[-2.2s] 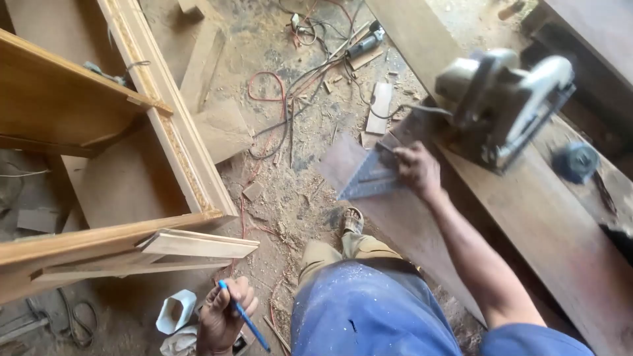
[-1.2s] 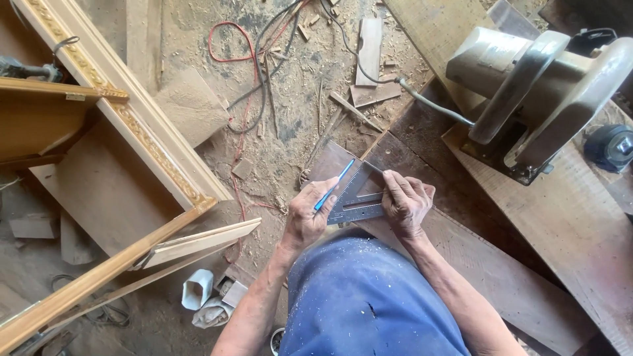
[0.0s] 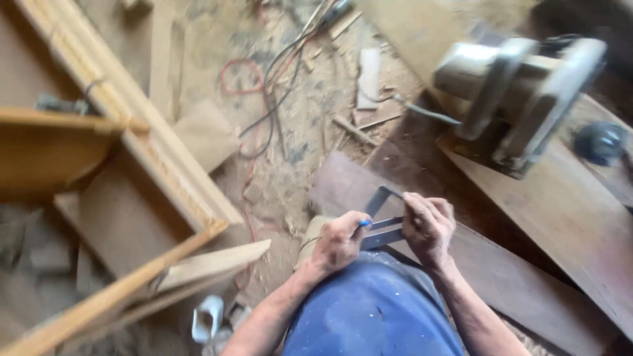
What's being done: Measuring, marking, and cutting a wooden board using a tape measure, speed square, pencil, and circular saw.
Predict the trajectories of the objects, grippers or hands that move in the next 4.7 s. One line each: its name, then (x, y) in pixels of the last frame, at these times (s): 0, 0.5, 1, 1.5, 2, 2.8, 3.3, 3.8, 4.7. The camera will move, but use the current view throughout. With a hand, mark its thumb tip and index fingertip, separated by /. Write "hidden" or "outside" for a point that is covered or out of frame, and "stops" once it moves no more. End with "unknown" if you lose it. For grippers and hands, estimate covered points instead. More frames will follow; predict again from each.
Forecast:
metal speed square: (384, 222) (492, 255) (616, 294) (631, 290) stops
blue pencil: (364, 223) (411, 231) (586, 238) (598, 200) stops
handheld circular saw: (516, 99) (516, 99) (516, 99) (521, 93) (344, 100) (252, 197) (268, 204) (269, 201) (272, 197)
short reddish-brown board: (475, 265) (475, 265) (475, 265) (531, 285) (485, 267) (420, 227) stops
left hand: (364, 225)/(373, 220) (423, 244)/(433, 233) (596, 243)/(607, 241) (555, 94)/(530, 82) (344, 127)/(343, 96) (232, 225)/(237, 205) (250, 229)/(255, 210) (253, 223)/(248, 217) (254, 218)/(248, 212)
right hand: (410, 204)/(402, 198) (541, 281)/(548, 270) outside (426, 280)/(442, 237) (419, 274)/(440, 230) (366, 237)/(389, 185) (353, 227)/(383, 178) stops

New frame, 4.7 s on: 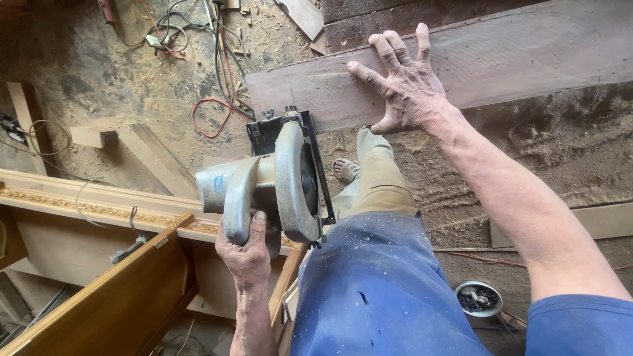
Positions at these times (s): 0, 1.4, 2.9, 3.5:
handheld circular saw: (272, 181) (262, 164) (247, 120) (235, 167)
short reddish-brown board: (445, 69) (445, 69) (445, 69) (534, 52)
left hand: (260, 214)/(253, 213) (248, 189)/(242, 188) (231, 130)/(221, 130) (200, 185)/(188, 175)

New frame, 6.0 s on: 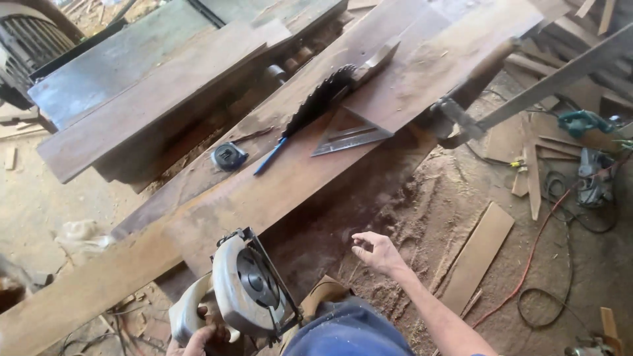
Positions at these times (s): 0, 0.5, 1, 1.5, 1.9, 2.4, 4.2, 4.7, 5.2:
handheld circular saw: (237, 292) (176, 321) (41, 177) (115, 82) (130, 97) (124, 99) stops
wide pale wooden board: (361, 129) (361, 129) (361, 129) (361, 129) (361, 129) (361, 129) (356, 131) (320, 91) (247, 22)
left hand: (212, 324)/(208, 310) outside outside (83, 92)/(85, 88) (111, 107)/(84, 112) (133, 145)/(113, 143) (249, 241)/(249, 228) unknown
right hand: (354, 248)/(352, 236) (389, 200)/(387, 197) (368, 191)/(372, 191) (373, 196)/(377, 196) (362, 192)/(369, 192) (361, 191)/(367, 192) (392, 107)/(401, 120) (366, 75)/(360, 83) outside/(302, 3)

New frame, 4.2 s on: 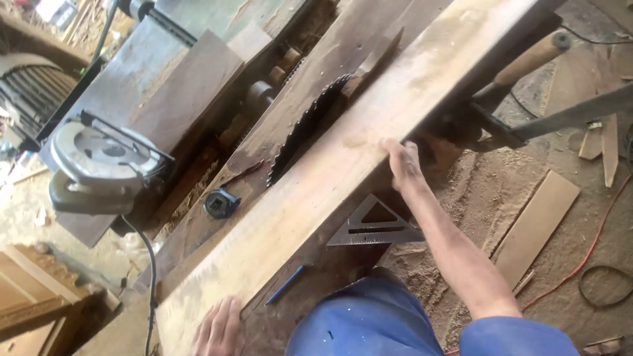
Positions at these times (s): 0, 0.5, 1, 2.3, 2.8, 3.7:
blue and black tape measure: (221, 204) (221, 204) (221, 204) (221, 204) (228, 199) outside
wide pale wooden board: (351, 158) (304, 114) (170, 50) hidden hidden hidden
long narrow wooden board: (119, 331) (119, 331) (119, 331) (119, 331) (268, 220) (222, 259)
right hand: (382, 143)/(403, 143) (340, 118)/(337, 122) (254, 18)/(253, 28) unknown

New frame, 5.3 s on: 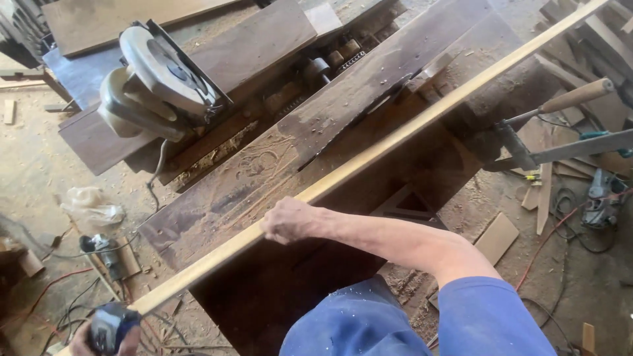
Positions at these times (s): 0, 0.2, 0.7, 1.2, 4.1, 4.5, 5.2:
blue pencil: (314, 253) (314, 253) (314, 253) (314, 253) (445, 127) (447, 135) (478, 151)
blue and black tape measure: (112, 328) (101, 296) (122, 298) (308, 302) hidden (361, 195) (277, 273)
long narrow wooden board: (346, 170) (335, 177) (329, 192) (382, 162) stops
left hand: (133, 320)/(101, 313) (118, 289)/(79, 293) (132, 293)/(108, 297) (327, 315)/(305, 275) (314, 216)/(307, 214) (374, 179)/(373, 180) (285, 242)/(281, 251)
right hand: (266, 234)/(274, 230) (260, 207)/(269, 215) (262, 224)/(261, 220) (315, 295)/(307, 284) (432, 129)/(431, 136) (434, 139)/(433, 135) (479, 143)/(462, 140)

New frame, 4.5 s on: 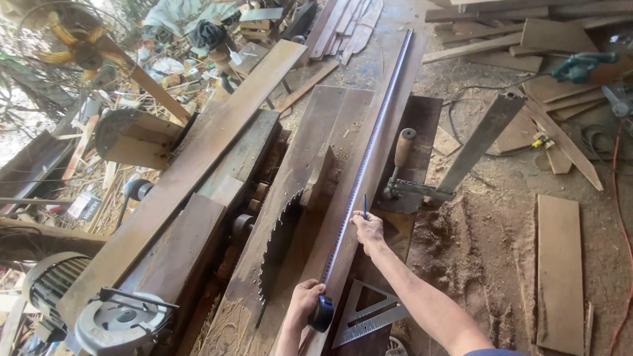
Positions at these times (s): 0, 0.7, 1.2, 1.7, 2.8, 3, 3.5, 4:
blue pencil: (365, 208) (375, 214) (355, 207) (340, 208) (330, 225) (321, 225) (309, 229) (313, 214)
blue and black tape measure: (320, 312) outside outside outside outside outside stops
left hand: (324, 289)/(323, 292) outside outside outside outside stops
right hand: (355, 219)/(352, 216) (380, 208)/(371, 210) (361, 213)/(376, 185) (363, 231)/(346, 217) (345, 225)/(341, 229) (338, 230)/(332, 234) (328, 236)/(323, 242) (331, 218)/(323, 224)

